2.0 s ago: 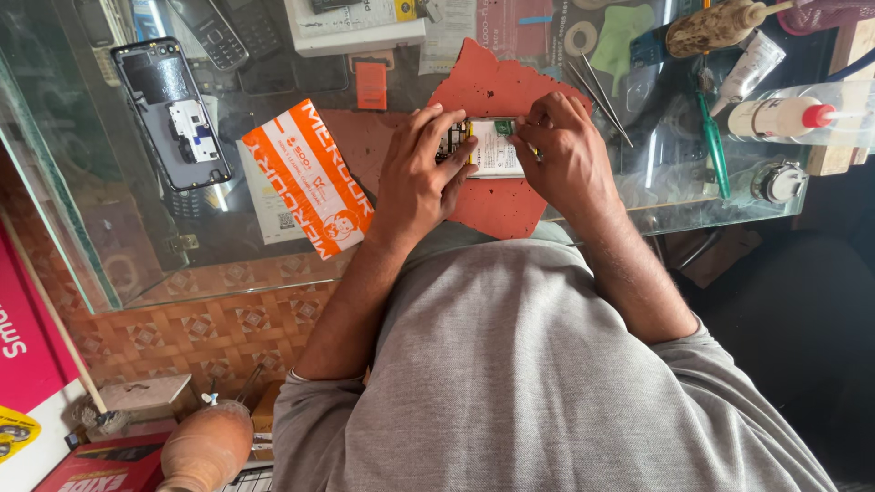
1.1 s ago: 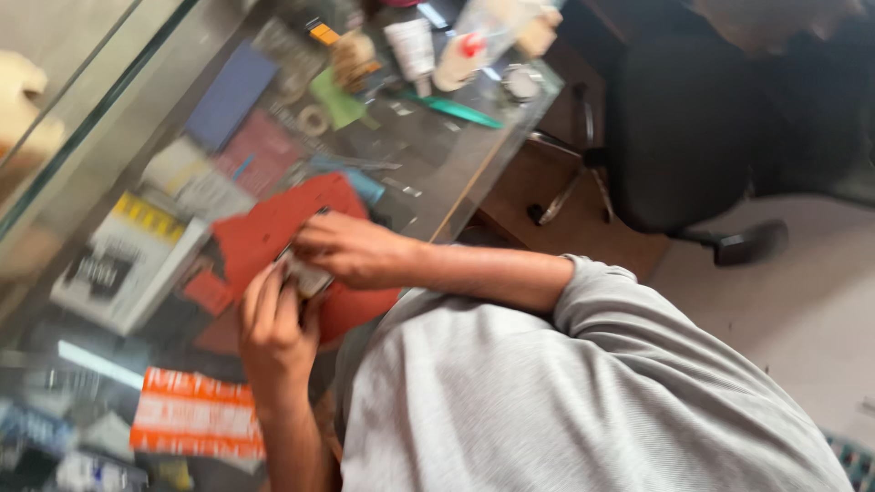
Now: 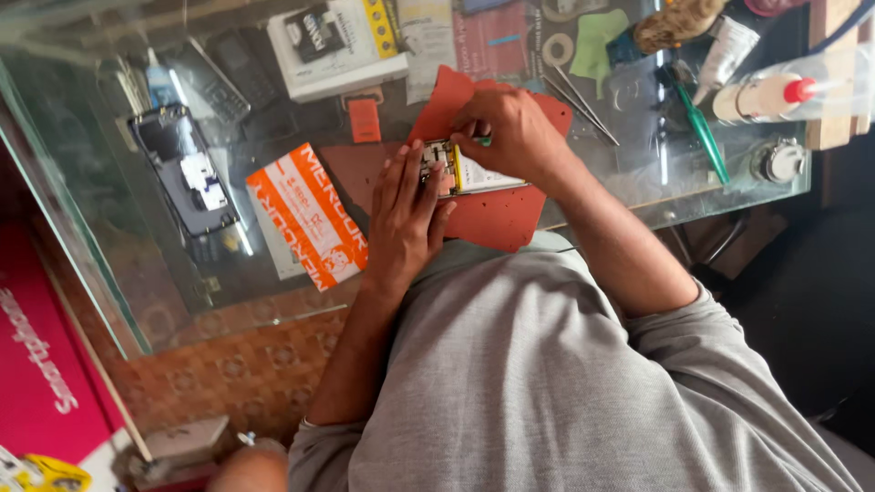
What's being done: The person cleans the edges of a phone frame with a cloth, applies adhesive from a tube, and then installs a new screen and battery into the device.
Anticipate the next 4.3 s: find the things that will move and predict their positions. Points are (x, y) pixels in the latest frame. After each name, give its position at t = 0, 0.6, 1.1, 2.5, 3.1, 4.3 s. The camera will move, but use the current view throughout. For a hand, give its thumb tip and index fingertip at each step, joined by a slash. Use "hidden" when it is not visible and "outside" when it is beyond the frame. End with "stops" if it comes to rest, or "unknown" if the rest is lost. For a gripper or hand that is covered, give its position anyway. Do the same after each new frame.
left hand: (451, 197)/(436, 156) (447, 203)/(443, 159) (451, 200)/(442, 160) (455, 204)/(443, 158) (450, 203)/(440, 158) outside
right hand: (454, 139)/(455, 124) (454, 140)/(465, 131) (461, 140)/(467, 130) (457, 143)/(468, 132) (459, 141)/(468, 131) outside

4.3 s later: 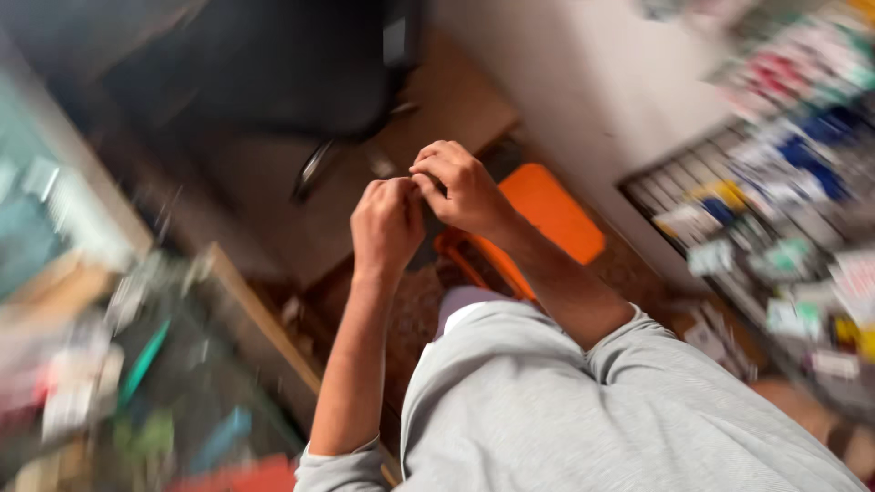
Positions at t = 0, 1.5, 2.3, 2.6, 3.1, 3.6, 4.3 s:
opened smartphone with exposed battery: hidden (175, 450) (175, 450) (175, 450) (227, 462) (221, 455) (206, 470)
left hand: (414, 189)/(413, 188) (586, 43)/(575, 45) (292, 414)/(285, 424) (204, 491)/outside (219, 478)/(171, 472) (244, 464)/(175, 464) (241, 468)/(172, 464)
right hand: (419, 177)/(418, 171) (728, 20)/(747, 5) unknown

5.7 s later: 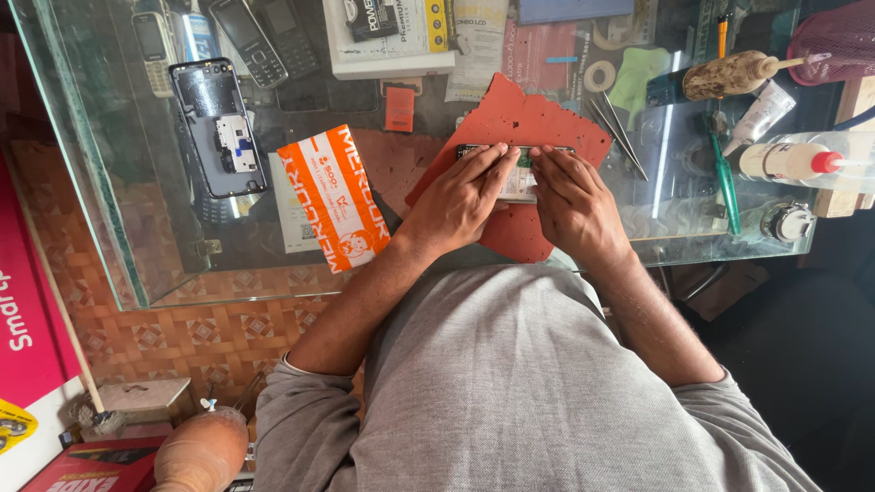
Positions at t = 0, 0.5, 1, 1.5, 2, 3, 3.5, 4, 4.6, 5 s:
green toothbrush: (725, 178) (725, 178) (725, 178) (725, 178) (723, 155) (505, 206) (507, 207) (508, 209) (505, 212) (518, 207)
metal tweezers: (619, 135) (617, 125) (663, 123) stops
left hand: (491, 186)/(513, 147) (509, 200)/(512, 147) (510, 196)/(511, 147) (510, 198)/(514, 147) (464, 163)/(465, 128) (460, 158)/(449, 125) stops
right hand: (539, 186)/(534, 168) (621, 147)/(632, 135) (608, 156)/(599, 143) (665, 150)/(672, 135) (722, 185)/(735, 163) (513, 223)/(497, 204) (516, 222)/(502, 204) (510, 222)/(499, 207) (508, 221)/(497, 203) (515, 217)/(507, 200)

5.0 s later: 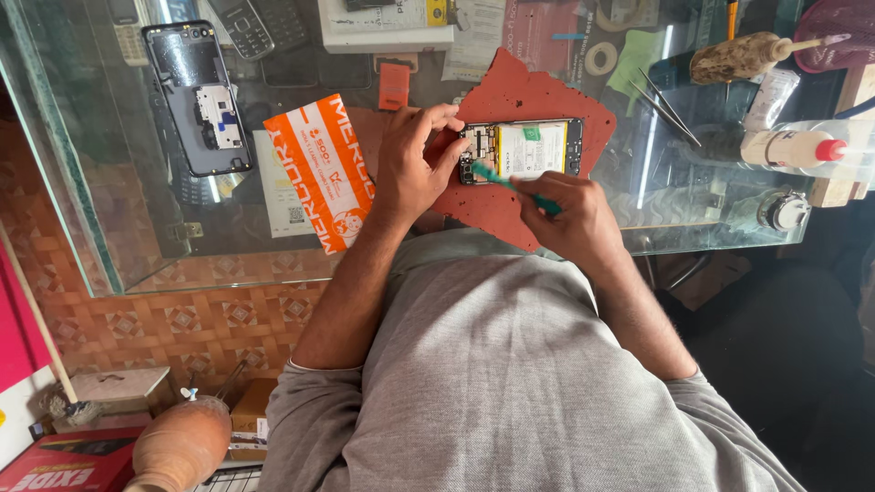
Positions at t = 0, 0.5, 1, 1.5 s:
green toothbrush: (524, 191) (509, 196) (538, 160) (692, 124)
left hand: (464, 139)/(453, 107) (459, 136)/(451, 110) (468, 132)/(454, 108) (470, 122)/(461, 96)
right hand: (521, 202)/(512, 184) (513, 197)/(503, 179) (533, 174)/(527, 154) (683, 147)/(700, 109)

